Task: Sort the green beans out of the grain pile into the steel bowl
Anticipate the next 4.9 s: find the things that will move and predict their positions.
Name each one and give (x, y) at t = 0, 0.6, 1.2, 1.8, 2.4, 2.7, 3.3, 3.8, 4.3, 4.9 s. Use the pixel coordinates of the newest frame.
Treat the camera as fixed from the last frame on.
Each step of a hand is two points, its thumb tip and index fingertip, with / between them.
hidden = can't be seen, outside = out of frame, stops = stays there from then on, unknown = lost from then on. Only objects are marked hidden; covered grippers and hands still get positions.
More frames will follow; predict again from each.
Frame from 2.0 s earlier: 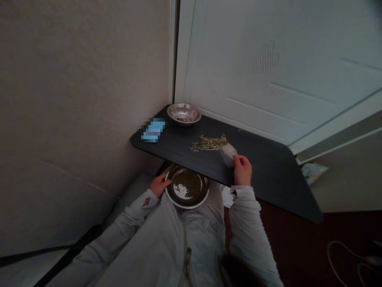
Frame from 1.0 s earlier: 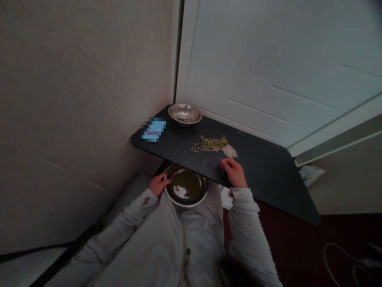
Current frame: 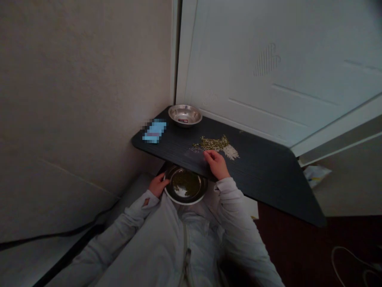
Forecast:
clear plastic scraper: (196, 155) (200, 146) (196, 147) (195, 149) (193, 152) (189, 154) (184, 157) (186, 157) (187, 159) (191, 153)
right hand: (206, 153)/(203, 154) (207, 145)/(205, 142) (205, 148)/(202, 145) (205, 149)/(202, 147) (202, 153)/(200, 150) (198, 153)/(195, 149) (194, 154)/(190, 151) (195, 155)/(191, 152) (196, 156)/(191, 153) (202, 153)/(198, 151)

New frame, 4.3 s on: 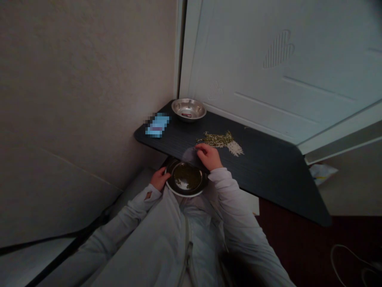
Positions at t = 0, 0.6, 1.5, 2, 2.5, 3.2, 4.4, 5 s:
clear plastic scraper: (190, 155) (195, 148) (196, 148) (204, 145) (199, 148) (196, 150) stops
right hand: (200, 152)/(195, 148) (205, 149)/(201, 146) (206, 148)/(203, 147) (213, 148)/(212, 142) (208, 151)/(206, 146) (206, 153)/(203, 149) stops

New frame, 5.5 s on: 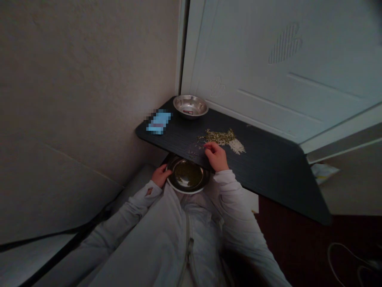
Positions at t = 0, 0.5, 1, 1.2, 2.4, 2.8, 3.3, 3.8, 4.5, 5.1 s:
clear plastic scraper: (196, 149) (193, 153) (193, 155) (193, 155) (196, 149) (192, 150) (201, 156) (222, 158) (233, 155) (227, 156)
right hand: (207, 151)/(204, 148) (204, 154)/(202, 151) (204, 158)/(201, 155) (204, 158)/(202, 155) (207, 150)/(205, 147) (201, 154)/(201, 154) (209, 158)/(209, 159) (230, 159)/(231, 161) (242, 157)/(241, 158) (238, 159)/(237, 158)

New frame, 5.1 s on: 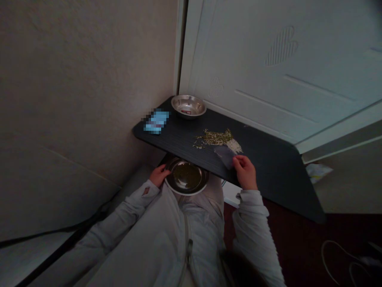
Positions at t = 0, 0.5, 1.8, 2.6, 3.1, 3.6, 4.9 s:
clear plastic scraper: (224, 156) (233, 153) (240, 164) (212, 148) (208, 149) (206, 151) (208, 154)
right hand: (235, 159)/(234, 158) (239, 155)/(240, 156) (248, 160)/(246, 157) (221, 149)/(217, 145) (217, 150)/(214, 148) (217, 151)/(213, 150) (219, 153)/(216, 154)

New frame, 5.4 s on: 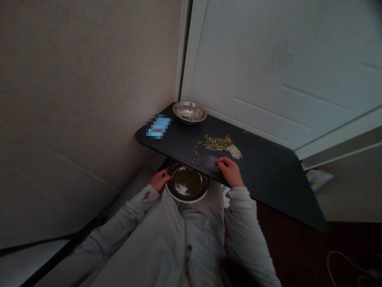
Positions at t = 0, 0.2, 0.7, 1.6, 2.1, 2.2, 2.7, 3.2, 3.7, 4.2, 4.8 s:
right hand: (218, 163)/(216, 164) (217, 165)/(215, 166) (216, 168)/(214, 170) (216, 165)/(215, 166) (216, 165)/(214, 167) (216, 166)/(214, 168) (214, 167)/(212, 169) (215, 164)/(213, 166) (212, 166)/(211, 167) stops

